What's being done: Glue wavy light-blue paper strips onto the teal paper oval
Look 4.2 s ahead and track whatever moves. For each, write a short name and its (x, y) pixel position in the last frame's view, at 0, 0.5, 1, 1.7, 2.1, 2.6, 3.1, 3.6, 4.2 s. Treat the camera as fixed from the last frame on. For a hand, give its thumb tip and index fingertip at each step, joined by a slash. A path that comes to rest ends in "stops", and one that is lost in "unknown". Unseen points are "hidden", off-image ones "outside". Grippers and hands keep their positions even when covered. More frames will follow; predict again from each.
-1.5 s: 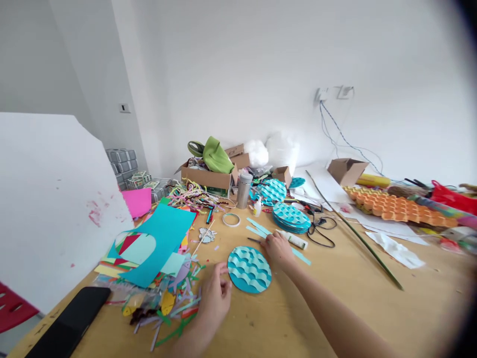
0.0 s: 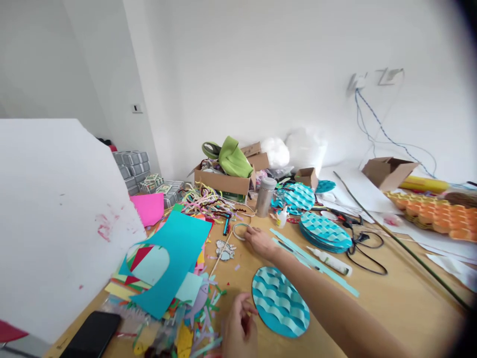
thin white tape roll: (241, 232) (241, 222) stops
small glue bottle with yellow label: (282, 218) (282, 218) (282, 218) (282, 218) (282, 218) (282, 218) (282, 218) (282, 218) (291, 227)
left hand: (256, 315)/(252, 298) (254, 315)/(252, 298) (256, 312)/(255, 298) (253, 314)/(254, 297) (252, 313)/(254, 299) (249, 312)/(248, 293) (254, 314)/(247, 291) (250, 305)/(244, 290) (250, 305)/(245, 291)
right hand: (247, 238)/(245, 240) (239, 231)/(240, 224) unknown

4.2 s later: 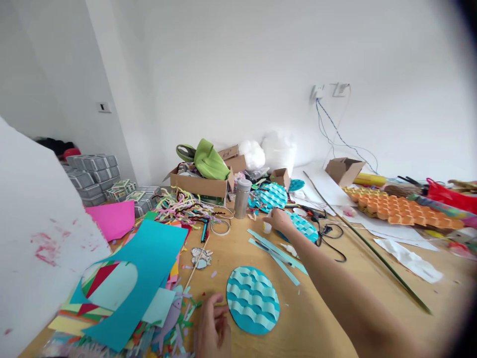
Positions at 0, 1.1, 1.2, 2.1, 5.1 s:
small glue bottle with yellow label: (267, 226) hidden hidden hidden (253, 227)
gray metal thermos: (242, 199) (242, 199) (242, 199) (254, 187) (358, 255)
right hand: (264, 219)/(270, 220) (246, 220)/(248, 215) (246, 218)/(248, 213) (247, 191)/(257, 188) (357, 284)/(350, 267)

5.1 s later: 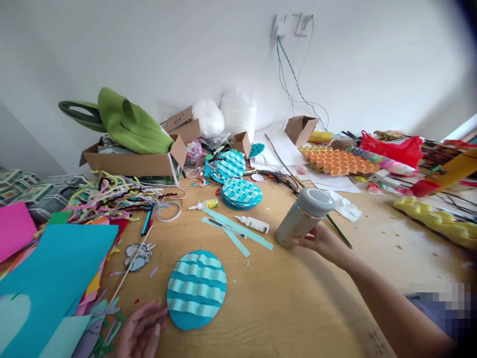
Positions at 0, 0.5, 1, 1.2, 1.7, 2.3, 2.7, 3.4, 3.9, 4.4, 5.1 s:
small glue bottle with yellow label: (205, 205) (205, 205) (205, 205) (205, 205) (205, 205) (212, 177) (207, 181) (208, 185) stops
gray metal thermos: (302, 218) (276, 176) (269, 174) stops
thin gray pen: (224, 227) (224, 227) (224, 227) (224, 227) (224, 227) (224, 227) (224, 227) (224, 227) (224, 227) (224, 227) (178, 229)
right hand: (298, 246)/(294, 229) (265, 189)/(273, 182) (265, 186)/(271, 189) (258, 186)/(258, 196) (218, 202)/(215, 194) (208, 182)/(213, 178) (202, 185)/(210, 178) (253, 223)/(252, 218) (242, 225)/(241, 219) (232, 231)/(232, 234) (176, 230)/(183, 241)

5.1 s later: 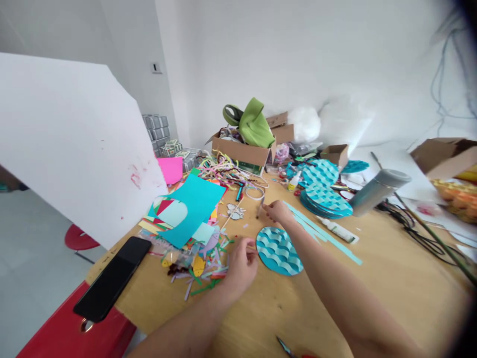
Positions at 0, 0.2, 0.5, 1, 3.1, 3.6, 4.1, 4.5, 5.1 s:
black smartphone: (113, 277) (113, 277) (113, 277) (113, 277) (113, 277) (115, 277) (134, 321) outside outside
left hand: (251, 258)/(254, 245) (252, 256)/(254, 245) (252, 253)/(251, 243) (253, 251)/(248, 239) (240, 283)/(239, 256) (114, 298)/(99, 263) outside/(117, 293) outside/(226, 311) outside/(256, 315)
right hand: (264, 205)/(267, 216) (285, 214)/(285, 219) (328, 244)/(322, 239) outside unknown

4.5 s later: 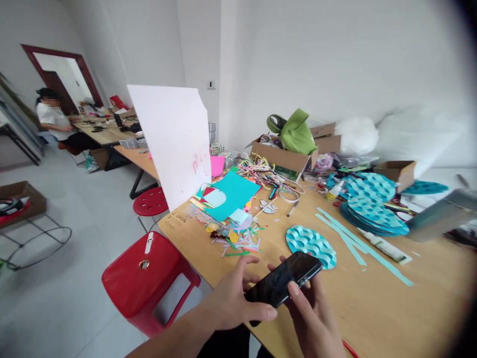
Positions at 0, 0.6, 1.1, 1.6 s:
black smartphone: (283, 281) (308, 290) (305, 286) (294, 272)
left hand: (273, 321)/(259, 263) (294, 317)/(284, 271) (291, 312)/(280, 264) (289, 297)/(269, 251)
right hand: (290, 284)/(296, 257) (322, 292)/(325, 267) (317, 287)/(322, 264) (310, 292)/(305, 273)

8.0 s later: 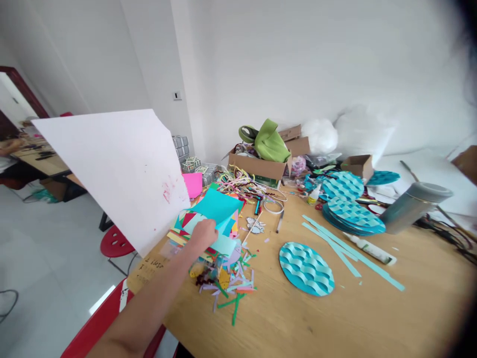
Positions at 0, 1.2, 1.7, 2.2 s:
teal paper sheet with oval cutout: (216, 208) (276, 200) (331, 194) (315, 202)
left hand: (218, 228)/(214, 221) (239, 239)/(236, 221) (236, 231)/(235, 222) (220, 243)/(218, 234)

